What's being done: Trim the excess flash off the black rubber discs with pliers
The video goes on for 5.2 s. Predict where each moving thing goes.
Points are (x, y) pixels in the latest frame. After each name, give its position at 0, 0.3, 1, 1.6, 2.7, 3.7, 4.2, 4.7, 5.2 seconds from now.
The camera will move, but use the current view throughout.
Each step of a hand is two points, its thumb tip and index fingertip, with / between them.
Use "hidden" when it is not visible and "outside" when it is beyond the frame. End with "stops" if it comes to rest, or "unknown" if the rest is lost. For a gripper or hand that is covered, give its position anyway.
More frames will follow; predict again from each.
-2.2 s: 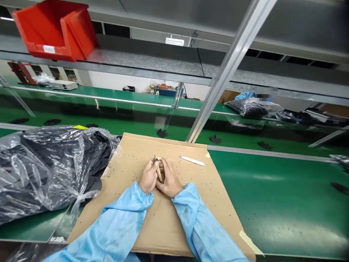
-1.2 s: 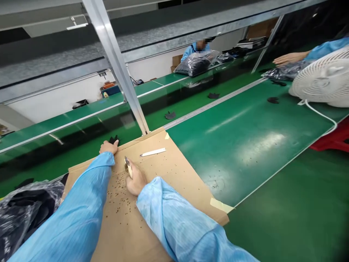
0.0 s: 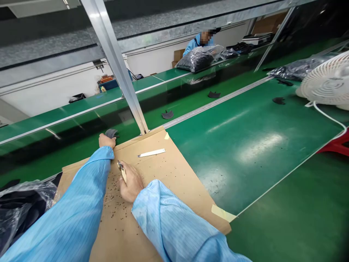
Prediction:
cream-handled cutting pliers: (122, 171) (126, 166) (140, 166) (144, 166) (145, 166) (139, 175) (139, 176) (145, 166) (149, 161)
curved black rubber part with tab: (111, 134) (98, 136) (92, 189) (92, 189) (90, 188) (98, 193) (100, 194) (93, 181) (105, 188)
left hand: (115, 137)/(105, 135) (103, 137)/(103, 137) (92, 186)/(95, 188) (93, 187)/(95, 188) (91, 188)/(92, 187) (98, 188)/(98, 185) (98, 187)/(99, 186) (88, 188)/(86, 192) (101, 190)/(102, 184)
right hand: (121, 179)/(119, 161) (118, 176)/(118, 160) (111, 189)/(111, 179) (114, 186)/(115, 181) (114, 191)/(114, 182) (116, 196)/(112, 187) (122, 195)/(114, 188) (117, 191)/(112, 182) (110, 192)/(112, 177)

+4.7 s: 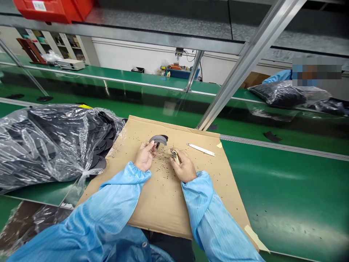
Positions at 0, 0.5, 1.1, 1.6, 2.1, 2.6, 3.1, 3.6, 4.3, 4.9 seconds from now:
cream-handled cutting pliers: (176, 156) (181, 154) (175, 155) (184, 157) stops
curved black rubber part with tab: (159, 140) (166, 151) (158, 146) (160, 145) (160, 146) (159, 147) (161, 154) (162, 155) (165, 157) (161, 153)
flat black rubber disc: hidden hidden hidden hidden (142, 136) (168, 147) (162, 149) (163, 150) (165, 151) (162, 151)
left hand: (155, 142)/(150, 144) (165, 150)/(163, 147) (160, 144)/(156, 142) (161, 144)/(157, 142) (159, 142)/(159, 142) (164, 145)/(165, 146) (168, 153)/(166, 146) (167, 152)/(167, 147) (167, 154)/(168, 149) (164, 147)/(164, 149)
right hand: (172, 159)/(171, 150) (172, 156)/(173, 147) (172, 154)/(180, 145) (104, 162)/(106, 155) (140, 141)/(143, 137) (174, 152)/(172, 147) (170, 153)/(167, 147) (169, 150)/(168, 157) (168, 153)/(172, 163) (168, 154)/(164, 150)

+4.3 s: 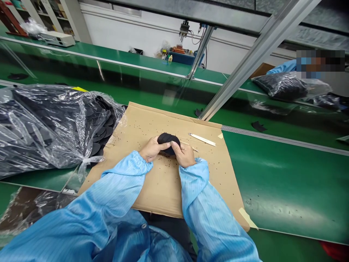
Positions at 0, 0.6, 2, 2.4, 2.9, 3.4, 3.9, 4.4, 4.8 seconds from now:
curved black rubber part with tab: (168, 146) (165, 142) (164, 140) (164, 138) (158, 143) (161, 145) (163, 146) (157, 139) (158, 136)
flat black rubber disc: (168, 140) (166, 140) (165, 138) (164, 136) (158, 141) (161, 143) (163, 144) (156, 137) (158, 134)
left hand: (172, 143)/(171, 138) (168, 136)/(167, 138) (165, 137)/(164, 135) (166, 137)/(163, 131) (159, 138)/(154, 137) (162, 141)/(157, 139) (164, 142)/(159, 141) (160, 145)/(162, 140) (159, 139)/(161, 133)
right hand: (171, 142)/(174, 152) (171, 143)/(167, 139) (170, 144)/(166, 140) (172, 140)/(170, 145) (165, 147)/(161, 143) (170, 145)/(165, 141) (172, 143)/(168, 140) (165, 147)/(160, 141) (172, 141)/(168, 138)

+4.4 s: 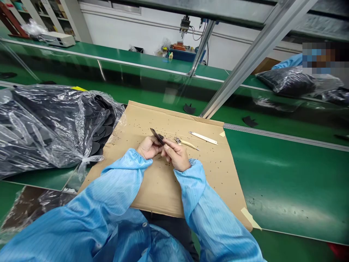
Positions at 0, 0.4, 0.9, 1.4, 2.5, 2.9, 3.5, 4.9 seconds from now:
cream-handled cutting pliers: (185, 143) (185, 143) (185, 143) (185, 143) (179, 142) (165, 143) (165, 144) (165, 147)
curved black rubber part with tab: (158, 138) (159, 135) (145, 99) (139, 99) stops
curved black rubber part with tab: (189, 109) (189, 109) (189, 109) (189, 109) (146, 136) stops
flat black rubber disc: (157, 136) (158, 133) (145, 98) (139, 99) stops
left hand: (160, 144)/(162, 138) (159, 138)/(161, 132) (154, 103)/(154, 96) (184, 110)/(182, 104) (148, 132)/(145, 130) (149, 132)/(148, 130) (152, 134)/(152, 131) (149, 132)/(148, 129)
right hand: (165, 146)/(159, 140) (172, 139)/(168, 136) (174, 139)/(169, 137) (170, 141)/(165, 141) (178, 143)/(181, 138) (161, 145)/(164, 135) (162, 145)/(163, 137) (161, 148)/(160, 141)

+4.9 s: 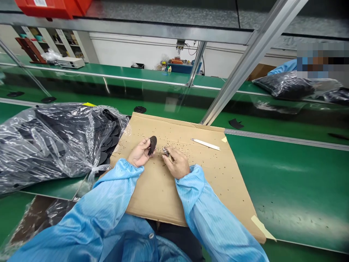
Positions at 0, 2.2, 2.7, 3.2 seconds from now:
cream-handled cutting pliers: (168, 154) (142, 157) (142, 157) hidden
right hand: (164, 155)/(163, 149) (124, 147)/(120, 143) (108, 149)/(107, 148) (160, 140)/(166, 132)

